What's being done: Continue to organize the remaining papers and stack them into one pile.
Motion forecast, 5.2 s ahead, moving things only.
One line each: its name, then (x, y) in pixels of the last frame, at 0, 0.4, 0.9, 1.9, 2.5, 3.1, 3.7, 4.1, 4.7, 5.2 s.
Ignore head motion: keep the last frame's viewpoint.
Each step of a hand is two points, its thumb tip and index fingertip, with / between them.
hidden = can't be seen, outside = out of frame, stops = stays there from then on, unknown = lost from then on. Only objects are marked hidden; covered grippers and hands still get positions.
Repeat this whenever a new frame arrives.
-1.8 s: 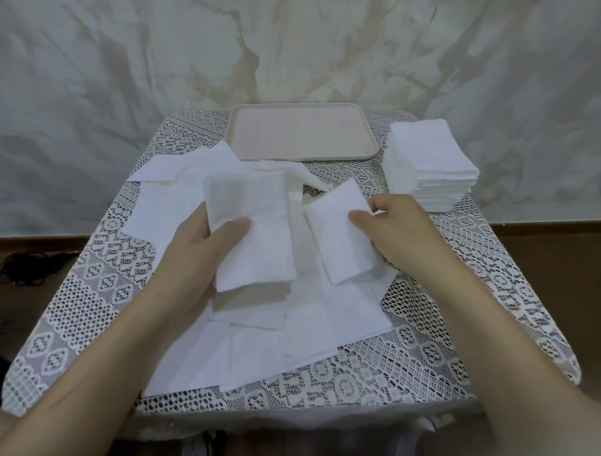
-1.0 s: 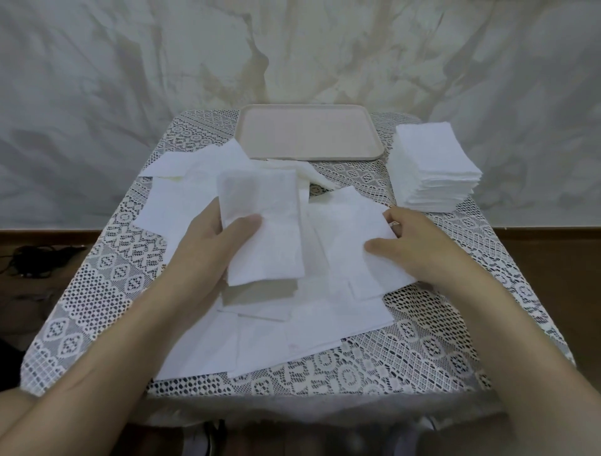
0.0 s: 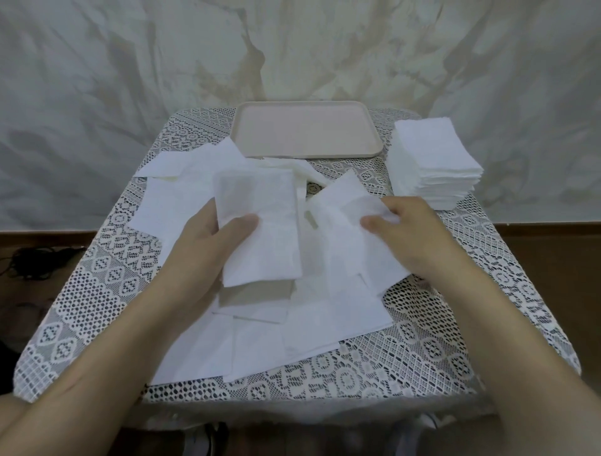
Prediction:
small stack of white paper napkins: (258, 226) (258, 226) (258, 226) (259, 226) (261, 226) (264, 216) (275, 223) (277, 228) (294, 238) (277, 212)
white paper napkin: (374, 243) (378, 238) (356, 244) (364, 245) (371, 258) (293, 242) (310, 250) (306, 256) (303, 241) hidden
left hand: (250, 218)/(259, 201) (250, 218)/(259, 202) (249, 218)/(259, 203) (250, 219)/(259, 204) (243, 206)/(258, 201) (247, 202)/(263, 195) (256, 210)/(271, 204) (263, 219)/(272, 206) (274, 233)/(279, 206) (258, 202)/(261, 182)
right hand: (362, 219)/(366, 227) (373, 210)/(382, 225) (334, 227)/(339, 222) (352, 215)/(363, 223) (361, 237)/(366, 242) (315, 218)/(305, 207) (325, 203)/(321, 212) (318, 209)/(314, 215) (313, 193)/(331, 200) (300, 243)/(299, 227)

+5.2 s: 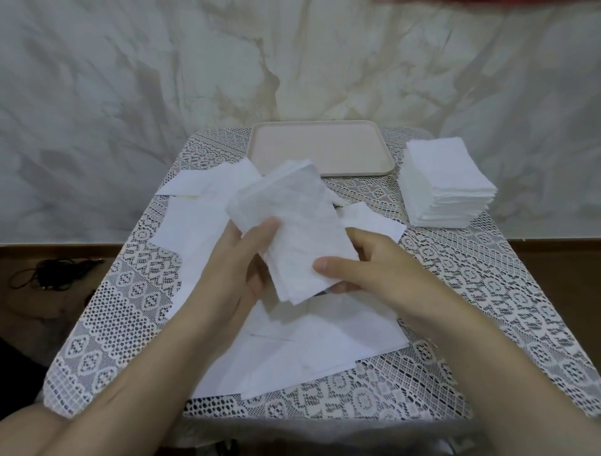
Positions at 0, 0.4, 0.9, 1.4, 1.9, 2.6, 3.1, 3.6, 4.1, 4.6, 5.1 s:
small stack of white paper napkins: (294, 231) (356, 250) (344, 257) (341, 260) (346, 265) (349, 268) (307, 249) (306, 268) (312, 260) (267, 249) (268, 247)
left hand: (277, 223)/(279, 203) (332, 269)/(322, 236) (336, 267)/(324, 232) (340, 287)/(316, 239) (341, 294)/(316, 244) (343, 295)/(325, 258) (290, 229)/(287, 215) (296, 227)/(276, 198) (314, 243)/(305, 233) (260, 233)/(263, 223) (260, 230)/(261, 217)
right hand: (316, 262)/(315, 245) (382, 247)/(383, 220) (365, 267)/(372, 237) (349, 279)/(357, 230) (348, 288)/(361, 242) (345, 292)/(357, 253) (329, 258)/(329, 248) (316, 233)/(309, 231) (327, 224)/(314, 239) (341, 255)/(342, 256) (318, 254)/(334, 255)

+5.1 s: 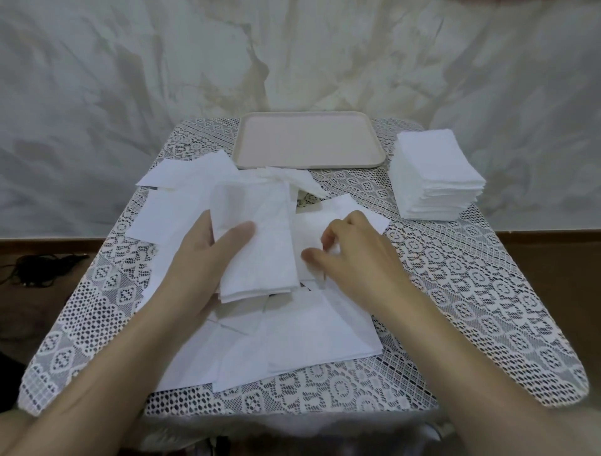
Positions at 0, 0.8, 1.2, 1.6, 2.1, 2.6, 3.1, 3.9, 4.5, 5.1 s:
white paper napkin: (324, 244) (324, 247) (336, 249) (333, 253) (345, 290) (342, 267) (348, 252) (329, 237) (352, 261) (333, 244)
right hand: (307, 247)/(324, 248) (313, 252)/(326, 261) (360, 258)/(368, 258) (329, 236)/(338, 238) (343, 276)/(351, 278) (361, 252)/(376, 255) (366, 227)/(384, 247) (332, 225)/(340, 222) (368, 253)/(377, 252) (345, 228)/(350, 226)

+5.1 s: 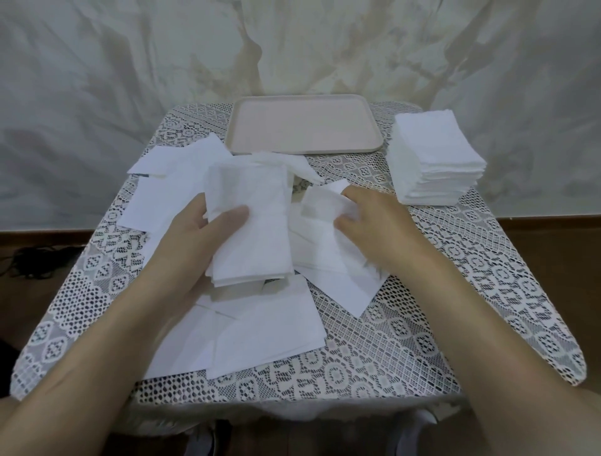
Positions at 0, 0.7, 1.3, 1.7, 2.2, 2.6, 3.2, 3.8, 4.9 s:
small stack of white paper napkins: (249, 224) (252, 225) (258, 223) (263, 224) (268, 229) (271, 229) (275, 229) (280, 230) (275, 232)
white paper napkin: (329, 230) (340, 234) (358, 210) (329, 222) (317, 228) (315, 231) (307, 230) (283, 230) hidden
left hand: (241, 209)/(245, 198) (245, 209)/(250, 200) (241, 212)/(251, 206) (253, 196)/(254, 187) (257, 202)/(262, 189) (258, 204)/(263, 188) (258, 204)/(264, 188) (267, 205)/(265, 190) (268, 215)/(271, 202)
right hand: (341, 214)/(346, 213) (354, 226)/(361, 232) (372, 201)/(364, 197) (330, 210)/(325, 206) (312, 215)/(310, 222) (318, 206)/(317, 212) (314, 203)/(329, 220) (290, 209)/(320, 231) (288, 215)/(294, 234)

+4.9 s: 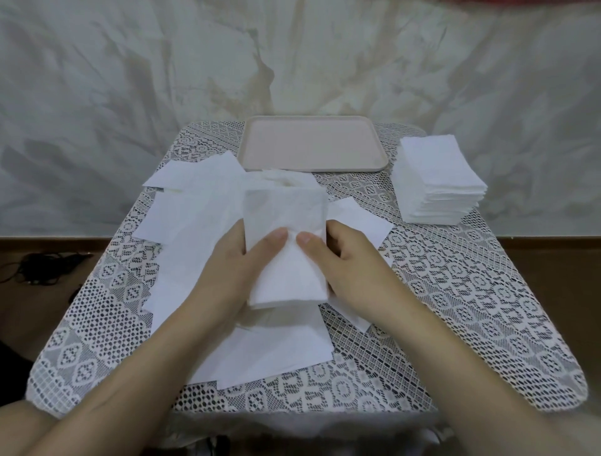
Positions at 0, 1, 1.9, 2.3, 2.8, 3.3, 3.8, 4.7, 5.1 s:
small stack of white paper napkins: (286, 247) (214, 226) (253, 237) (241, 235) (237, 235) (243, 236) (244, 236) (252, 236) (262, 239)
white paper napkin: hidden hidden (326, 251) (336, 257) (326, 249) (339, 243) (334, 242) (342, 219) (309, 209)
left hand: (280, 231)/(282, 218) (209, 210)/(217, 206) (251, 221)/(257, 217) (237, 216)/(240, 208) (232, 217)/(235, 206) (238, 218)/(243, 206) (240, 218)/(244, 208) (231, 206)/(246, 203) (244, 207)/(257, 204)
right hand: (299, 231)/(304, 250) (268, 230)/(264, 217) (341, 241)/(353, 262) (352, 235)/(363, 238) (322, 241)/(332, 239) (346, 231)/(340, 225) (343, 231)/(349, 219) (353, 215)/(347, 213) (317, 210)/(316, 205)

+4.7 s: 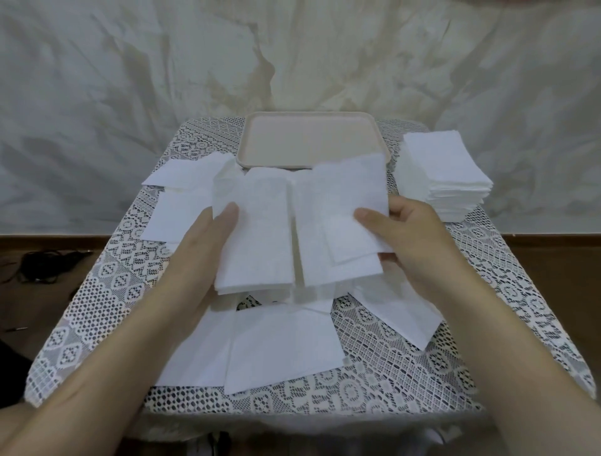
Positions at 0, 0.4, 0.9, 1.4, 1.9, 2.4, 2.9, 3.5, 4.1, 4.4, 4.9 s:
small stack of white paper napkins: (254, 233) (264, 237) (267, 237) (274, 234) (260, 231) (249, 228) (251, 228) (253, 228) (249, 228) stops
white paper napkin: (346, 216) (312, 206) (296, 218) (276, 231) hidden hidden hidden hidden hidden hidden hidden
white paper napkin: hidden hidden hidden hidden (315, 255) (315, 255) (325, 252) (338, 268) (344, 267) (334, 261) (349, 249)
left hand: (232, 203)/(248, 199) (245, 204)/(259, 201) (250, 212)/(261, 206) (246, 203)/(259, 205) (246, 217)/(248, 210) (236, 214)/(240, 206) (240, 214)/(244, 206) (243, 214)/(248, 208) (239, 212)/(241, 207) stops
right hand: (357, 212)/(351, 210) (321, 207)/(319, 202) (316, 202)/(329, 230) (293, 228)/(304, 233) (302, 234)/(312, 242) (309, 251)/(327, 226) (341, 230)/(347, 234) (344, 246)/(365, 243) (357, 242)/(364, 243) (333, 248)/(340, 248) (359, 233)/(363, 232)

